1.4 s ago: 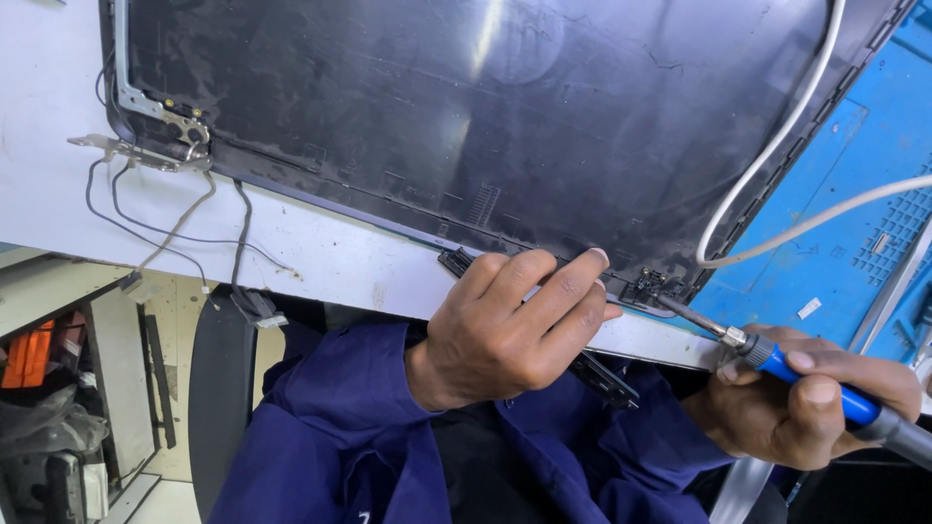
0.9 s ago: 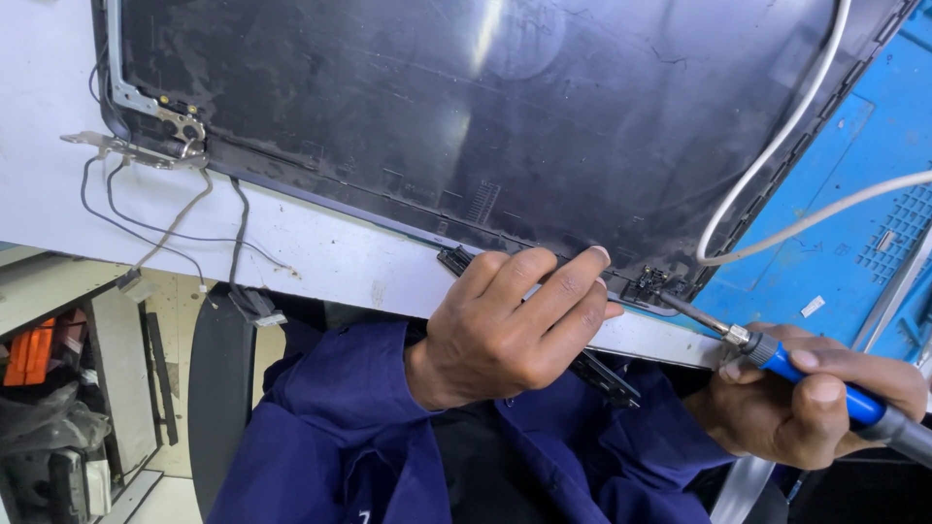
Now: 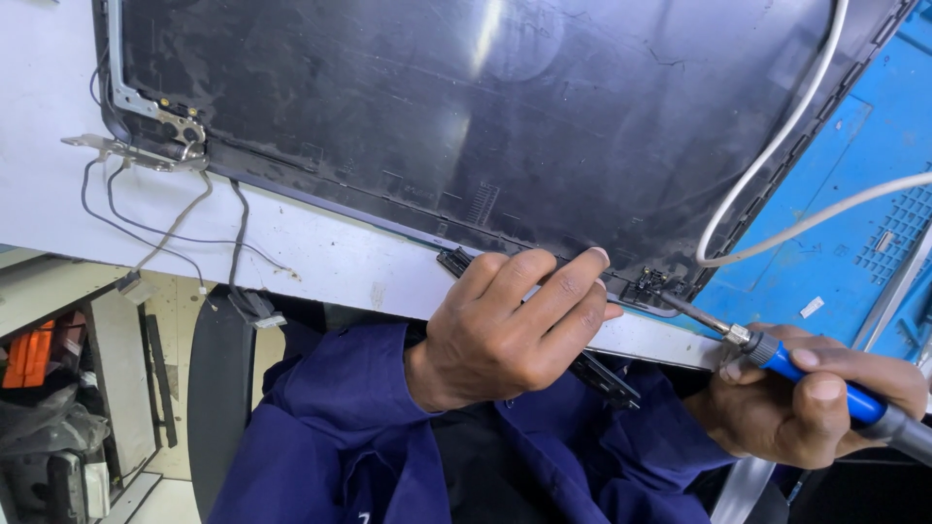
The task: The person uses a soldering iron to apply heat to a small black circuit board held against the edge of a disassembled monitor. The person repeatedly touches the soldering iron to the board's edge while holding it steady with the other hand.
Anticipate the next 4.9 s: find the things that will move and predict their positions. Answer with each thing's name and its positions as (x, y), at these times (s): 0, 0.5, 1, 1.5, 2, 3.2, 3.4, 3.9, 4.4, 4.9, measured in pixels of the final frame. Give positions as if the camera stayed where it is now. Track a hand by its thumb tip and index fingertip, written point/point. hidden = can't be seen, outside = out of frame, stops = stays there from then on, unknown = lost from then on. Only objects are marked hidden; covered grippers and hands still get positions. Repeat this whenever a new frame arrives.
blue-handled soldering iron: (801, 370) (800, 368) (799, 369) (801, 370) (817, 369) (775, 368) (775, 367) (779, 362) (781, 359) (779, 354)
left hand: (629, 300)/(582, 298) (631, 300)/(581, 297) (629, 302)/(582, 296) (628, 299)/(581, 297) (629, 301)/(579, 298) (643, 293)/(608, 282) stops
right hand: (818, 363)/(805, 365) (816, 362)/(807, 362) (816, 368)/(809, 365) (824, 368)/(798, 365) (840, 381)/(785, 372) (771, 371)/(783, 378) (777, 380)/(781, 380) (780, 370)/(789, 365) (794, 373)/(795, 357) (789, 361)/(793, 350)

